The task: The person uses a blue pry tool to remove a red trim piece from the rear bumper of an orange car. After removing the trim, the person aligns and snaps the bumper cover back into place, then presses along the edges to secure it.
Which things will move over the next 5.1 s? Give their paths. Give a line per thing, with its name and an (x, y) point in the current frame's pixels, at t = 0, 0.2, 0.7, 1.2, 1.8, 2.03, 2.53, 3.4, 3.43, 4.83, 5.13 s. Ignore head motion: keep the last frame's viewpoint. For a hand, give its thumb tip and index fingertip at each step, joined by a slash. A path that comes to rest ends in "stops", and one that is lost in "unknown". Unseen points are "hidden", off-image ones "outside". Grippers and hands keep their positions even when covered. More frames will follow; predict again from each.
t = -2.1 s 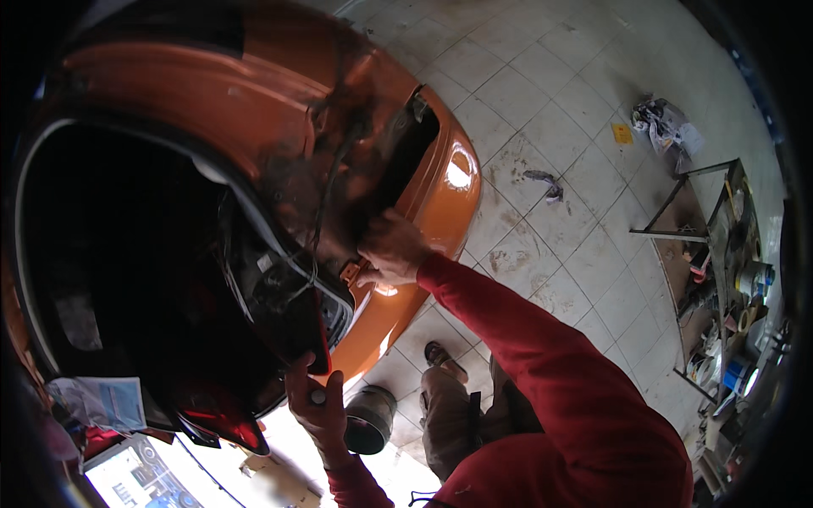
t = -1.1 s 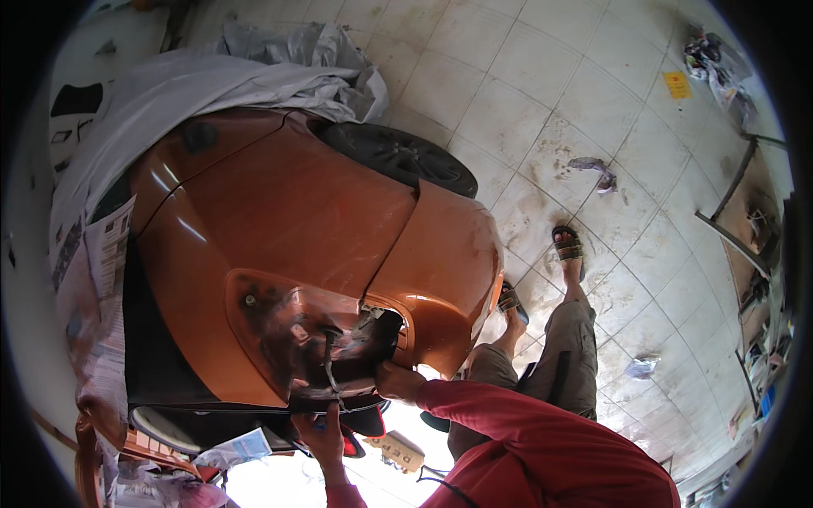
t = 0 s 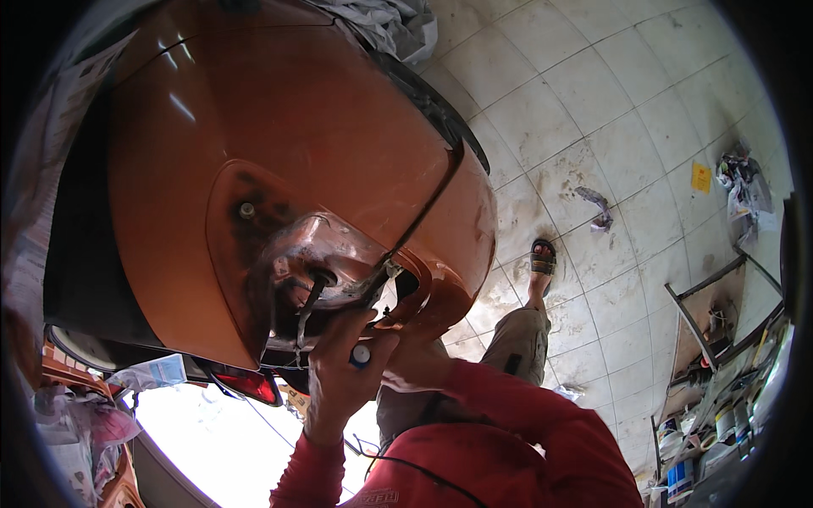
blue-handled pry tool: (361, 356) (391, 327) (425, 322) (430, 317) (438, 307) (427, 308) (413, 306) (385, 320) (374, 318) (469, 133) (496, 149)
orange rear bumper cover: (451, 273) (449, 270) (456, 254) (463, 246) (482, 252) (470, 248) (454, 247) (430, 261) (405, 258) (397, 256) (405, 253)
left hand: (392, 337)/(376, 313) (424, 313)/(404, 286) (443, 303)/(426, 305) (442, 300)/(428, 300) (445, 289)/(433, 288) (441, 287)/(428, 290) (435, 288)/(419, 298) (412, 301)/(397, 297) (408, 309)/(395, 300) (528, 155)/(505, 169) (570, 105)/(545, 108)
right hand: (378, 367)/(370, 355) (485, 226)/(478, 211) (463, 144)/(457, 147) (469, 143)/(466, 147) (477, 129)/(473, 136) (468, 142)/(463, 146) (454, 144)/(451, 152) (444, 148)/(443, 161) (443, 149)/(442, 162) (465, 133)/(463, 142) (484, 142)/(473, 147)

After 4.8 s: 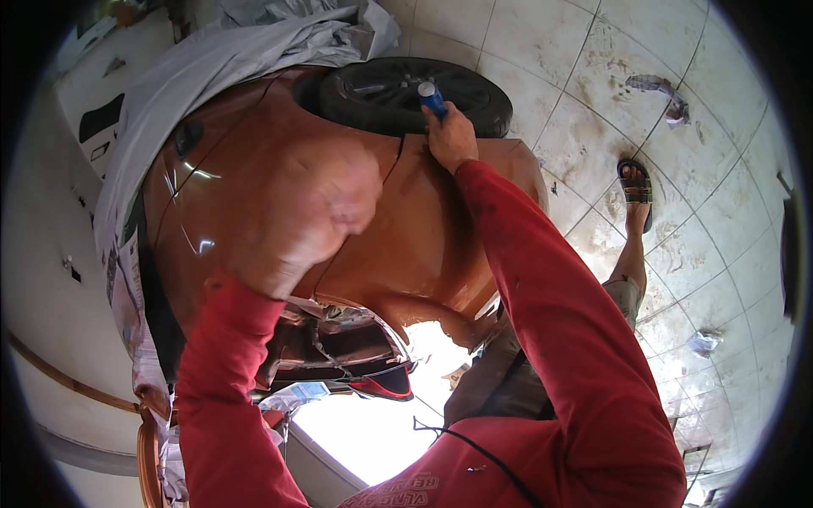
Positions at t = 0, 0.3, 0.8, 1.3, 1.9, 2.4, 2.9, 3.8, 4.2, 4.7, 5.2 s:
blue-handled pry tool: (433, 102) (475, 97) (433, 103) (422, 119) (453, 105) (730, 264) (592, 391) (479, 458) hidden hidden hidden
orange rear bumper cover: (419, 260) (427, 254) (423, 251) (426, 258) (411, 277) (505, 203) stops
left hand: (352, 157)/(325, 200) (391, 34)/(362, 72) (334, 140)/(334, 184) (370, 306)/(339, 280) (364, 289)/(337, 266) (372, 280)/(343, 253) (512, 448)/(489, 418) (476, 457)/(474, 447) (517, 424)/(523, 424) (530, 431)/(536, 435) (459, 410)/(465, 407)
right hand: (424, 107)/(436, 112) (453, 100)/(453, 110) (419, 121)/(426, 125) (398, 135)/(424, 134) (425, 99)/(439, 97) (709, 279)/(715, 310) (580, 402)/(600, 409) (506, 431)/(500, 413) (475, 417)/(469, 404) (461, 417)/(458, 407) (442, 409)/(440, 403)

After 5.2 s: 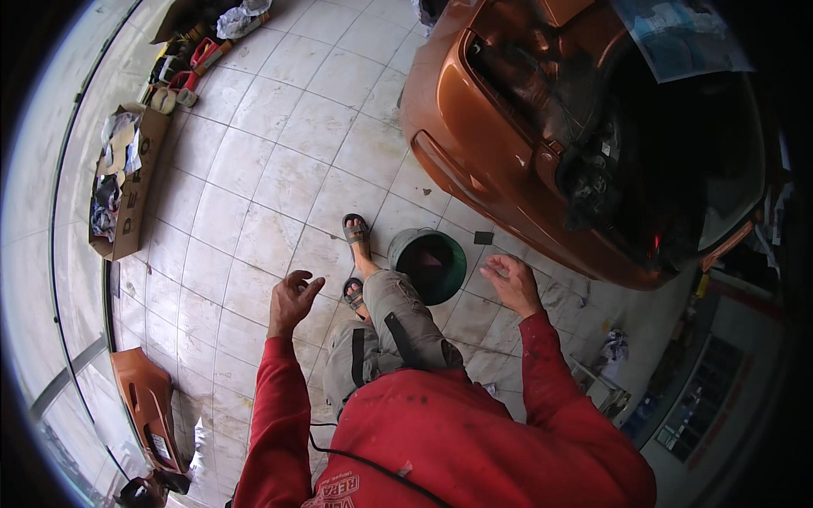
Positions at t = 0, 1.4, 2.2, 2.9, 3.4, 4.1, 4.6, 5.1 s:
blue-handled pry tool: hidden (388, 106) (391, 100) (380, 82) (366, 60) (499, 115) (476, 108) (477, 105)
orange rear bumper cover: (502, 190) (442, 92) (444, 88) (442, 94) (373, 35) (444, 85) (434, 64) (440, 68)
left hand: (320, 280)/(308, 278) (424, 71)/(425, 79) (423, 63)/(424, 74) (403, 87)/(395, 92) (359, 43)/(386, 49) (417, 32)/(423, 43) (456, 27)/(436, 21) (439, 19)/(428, 19)
right hand: (482, 271)/(490, 259) (457, 95)/(463, 101) (460, 91)/(462, 97) (479, 78)/(489, 94) (456, 87)/(460, 69) (491, 120)/(497, 116) (485, 108)/(487, 101) (485, 105)/(486, 98)

